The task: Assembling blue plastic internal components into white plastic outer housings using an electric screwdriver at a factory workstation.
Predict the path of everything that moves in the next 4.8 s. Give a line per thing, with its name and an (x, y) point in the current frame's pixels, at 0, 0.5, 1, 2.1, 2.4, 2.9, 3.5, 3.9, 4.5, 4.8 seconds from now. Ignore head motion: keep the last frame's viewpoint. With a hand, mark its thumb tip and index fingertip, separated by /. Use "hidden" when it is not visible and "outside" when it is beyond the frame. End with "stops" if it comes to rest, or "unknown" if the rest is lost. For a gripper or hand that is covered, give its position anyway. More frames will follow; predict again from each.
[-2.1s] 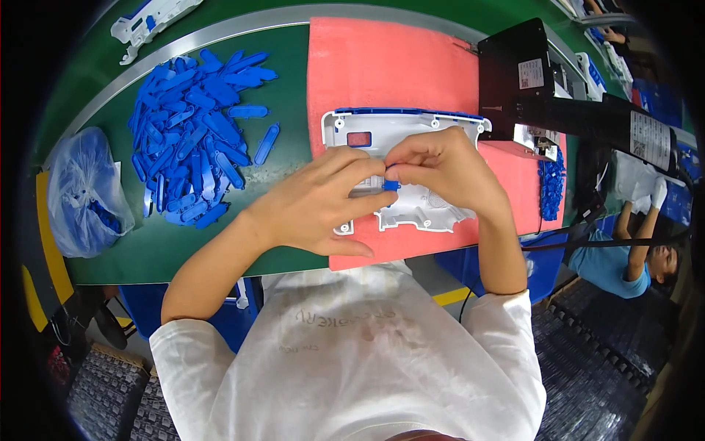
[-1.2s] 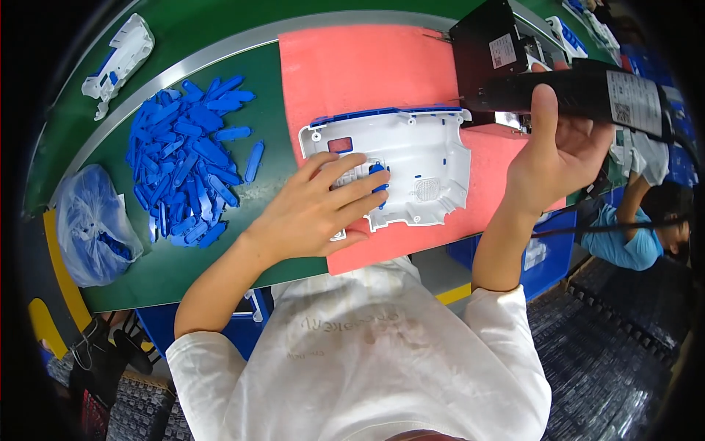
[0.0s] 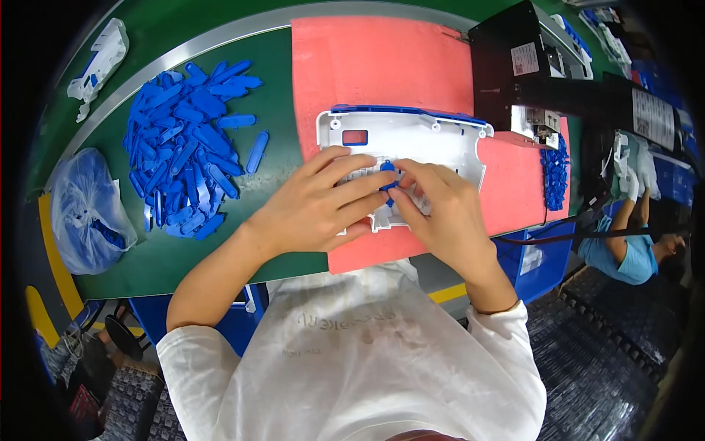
black electric screwdriver: (600, 105) (600, 105) (600, 105) (647, 182) (645, 170) (544, 73) (528, 78) (525, 69) (515, 84) (653, 227)
white plastic housing with blue trim: (401, 168) (403, 166) (391, 167) (412, 115) (416, 115) (415, 121) (414, 122) (413, 122) (413, 118) (424, 119)
flat blue plastic strip: (388, 182) (387, 179) (377, 179) (391, 133) (401, 133) (402, 133) (401, 135) (401, 136) (401, 133) (407, 139)
left hand: (356, 222)/(380, 197) (356, 221)/(375, 198) (350, 221)/(369, 197) (366, 170)/(397, 147) (374, 174)/(401, 149) (379, 176)/(401, 151) (382, 176)/(396, 153) (382, 177)/(397, 154) (379, 174)/(401, 150) (382, 174)/(405, 148)
right hand: (403, 195)/(401, 166) (394, 184)/(400, 177) (449, 182)/(453, 189) (603, 127)/(621, 126) (590, 112)/(630, 94) (467, 51)/(525, 24) (440, 64)/(485, 31) (435, 69)/(485, 13) (429, 81)/(470, 32) (656, 196)/(675, 200)

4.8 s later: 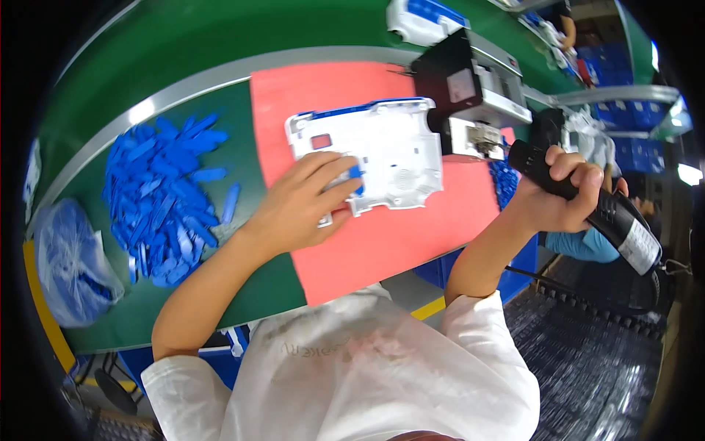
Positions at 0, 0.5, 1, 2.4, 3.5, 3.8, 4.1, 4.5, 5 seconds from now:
black electric screwdriver: (587, 202) (563, 167) (562, 166) (464, 177) (462, 151) (459, 182) (462, 159) (577, 179) (550, 190)
left hand: (338, 211)/(355, 185) (326, 211)/(344, 183) (329, 212)/(344, 186) (336, 214)/(347, 187) (336, 211)/(350, 184) (337, 211)/(350, 184) (339, 209)/(352, 180) (327, 213)/(350, 177) (335, 216)/(350, 158)
right hand: (591, 173)/(614, 170) (535, 137)/(561, 129) (533, 138)/(564, 127) (391, 162)/(436, 126) (374, 157)/(404, 102) (378, 158)/(408, 142) (372, 158)/(394, 115) (563, 146)/(589, 140) (519, 161)/(568, 126)

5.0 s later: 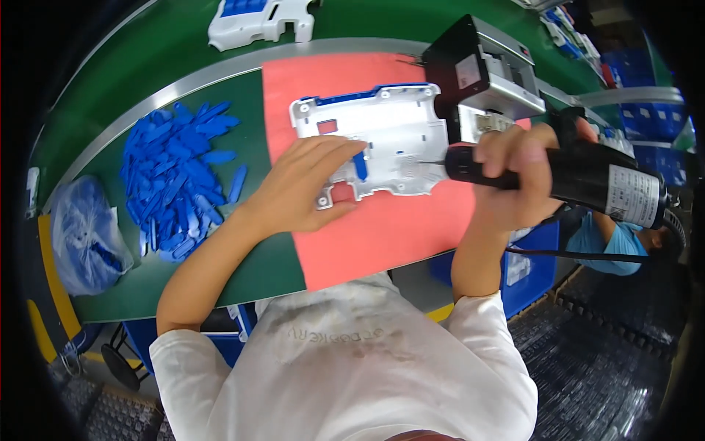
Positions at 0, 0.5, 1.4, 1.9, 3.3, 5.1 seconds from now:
black electric screwdriver: (562, 178) (465, 128) (596, 200) (581, 169) (459, 207) (540, 101)
white plastic housing with blue trim: (371, 141) (364, 144) (374, 143) (375, 140) (365, 145) (248, 108)
flat blue plastic strip: (360, 162) (329, 169) (361, 165) (364, 162) (333, 170) hidden
left hand: (343, 202)/(360, 144) (348, 203)/(358, 158) (339, 204)/(356, 170) (342, 207)/(356, 164) (356, 205)/(357, 172) (154, 154)/(147, 118)
right hand: (528, 145)/(584, 113) (383, 116)/(429, 68) (595, 171)/(624, 167) (554, 137)/(583, 126) (374, 182)/(406, 162) (515, 151)/(521, 148)

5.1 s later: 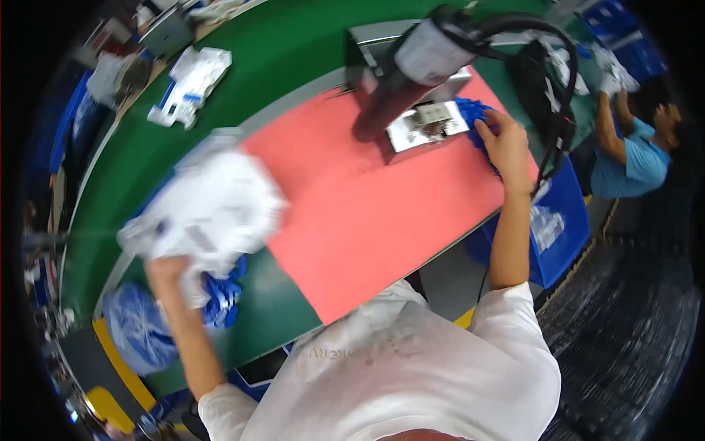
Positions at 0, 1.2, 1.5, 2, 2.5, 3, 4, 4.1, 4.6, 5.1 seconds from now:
black electric screwdriver: (410, 73) (410, 73) (410, 73) (410, 73) (410, 73) (410, 73) (562, 142) (547, 133) (494, 139) (317, 158)
white plastic housing with blue trim: (209, 215) (130, 179) stops
white plastic housing with blue trim: (191, 85) (191, 85) (191, 85) (191, 85) (318, 221) (323, 222) (322, 193) (328, 185) (347, 177) (355, 179)
flat blue plastic strip: hidden (254, 261) (254, 279) (297, 265) (312, 250) (311, 246) (314, 221) (319, 211) (329, 199) (324, 200)
left hand: (173, 253)/(157, 229) (260, 268)/(252, 259) (262, 287)/(252, 275) (300, 261)/(314, 254) (322, 290)/(317, 261) (321, 283)/(319, 260) (314, 253)/(320, 233) (319, 245)/(325, 223) (329, 234)/(337, 213) (331, 233)/(333, 212)
right hand: (481, 122)/(487, 114) (320, 243)/(314, 240) (322, 235)/(318, 232) (301, 258)/(289, 254) (307, 240)/(308, 232) (357, 185)/(356, 173) (530, 108)/(577, 82) (510, 99)/(563, 74) (471, 115)/(523, 67) (300, 148)/(330, 76)

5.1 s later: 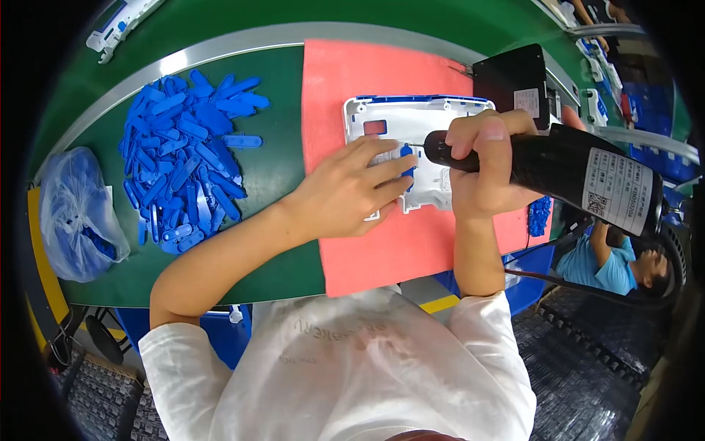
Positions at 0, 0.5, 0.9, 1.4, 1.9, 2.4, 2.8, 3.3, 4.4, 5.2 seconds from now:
black electric screwdriver: (549, 169) (527, 160) (530, 158) (623, 255) (613, 220) (617, 219) (584, 206) (548, 191) (623, 261) (603, 245)
left hand: (384, 201)/(404, 182) (390, 203)/(403, 184) (388, 203)/(403, 184) (380, 203)/(408, 182) (372, 200)/(399, 178) (371, 200)/(398, 180) (377, 199)/(402, 179) (384, 202)/(398, 182) (380, 208)/(404, 181) (383, 207)/(408, 164)
right hand: (485, 117)/(571, 101) (465, 116)/(551, 94) (457, 118)/(528, 96) (632, 225)/(654, 236) (595, 180)/(626, 186) (590, 180)/(627, 181) (516, 156)/(578, 130) (487, 148)/(550, 122) (624, 228)/(649, 237) (567, 192)/(618, 173)

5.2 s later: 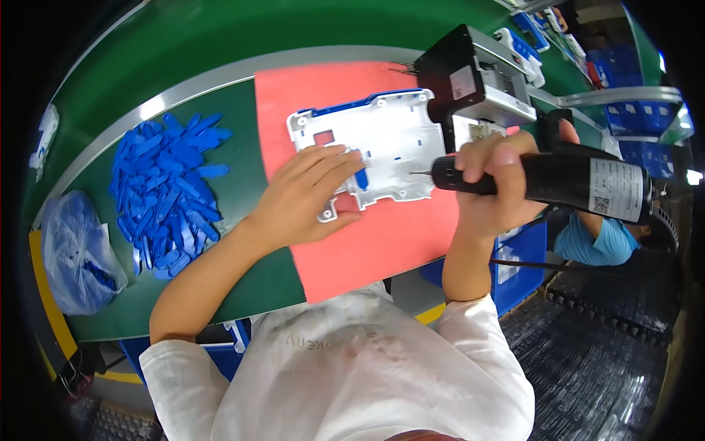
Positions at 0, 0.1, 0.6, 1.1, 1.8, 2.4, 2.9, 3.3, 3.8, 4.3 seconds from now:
black electric screwdriver: (545, 181) (513, 162) (472, 143) (468, 167) (590, 191) (560, 197) (487, 179) (475, 191) (465, 223) (566, 205)
left hand: (347, 211)/(359, 165) (354, 210)/(361, 162) (353, 210)/(358, 164) (350, 209)/(356, 162) (337, 209)/(353, 181) (345, 213)/(361, 179) (351, 213)/(367, 187) (351, 213)/(362, 188) (354, 213)/(360, 183) (344, 209)/(356, 186)
right hand: (503, 147)/(562, 117) (444, 134)/(514, 88) (393, 126)/(456, 75) (369, 158)/(392, 124) (580, 156)/(580, 158) (527, 163)/(576, 137) (403, 160)/(464, 112) (390, 168)/(445, 129) (384, 195)/(420, 179) (548, 172)/(583, 157)

